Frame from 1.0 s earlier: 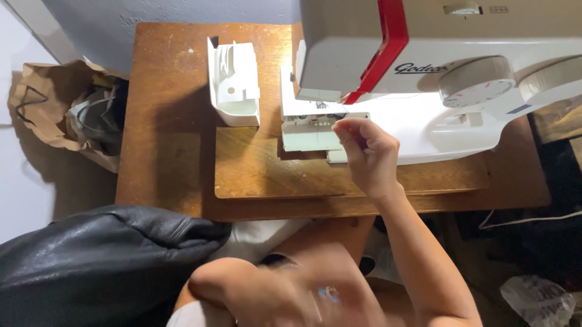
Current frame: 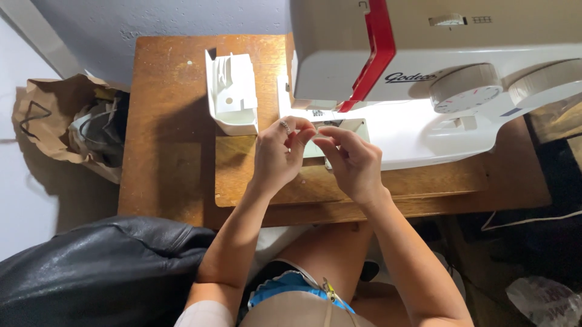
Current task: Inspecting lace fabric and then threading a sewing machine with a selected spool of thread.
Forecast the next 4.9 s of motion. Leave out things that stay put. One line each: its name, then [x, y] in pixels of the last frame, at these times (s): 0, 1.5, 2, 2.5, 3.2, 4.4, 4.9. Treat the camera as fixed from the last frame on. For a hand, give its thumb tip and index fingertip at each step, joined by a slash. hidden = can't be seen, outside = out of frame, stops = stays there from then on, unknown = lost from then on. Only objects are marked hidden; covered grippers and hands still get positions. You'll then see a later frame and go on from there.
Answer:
thin white sewing thread: [316, 132] [320, 112] stops
left hand: [316, 130]/[314, 132] [307, 119]/[302, 105] [305, 120]/[304, 102] [305, 120]/[303, 101] [306, 120]/[303, 101] [303, 109]/[299, 102] [306, 110]/[301, 107]
right hand: [322, 140]/[320, 134] [324, 115]/[326, 120] [322, 116]/[327, 121] [322, 115]/[327, 120] [322, 116]/[327, 120] [326, 114]/[330, 126] [325, 114]/[330, 127]

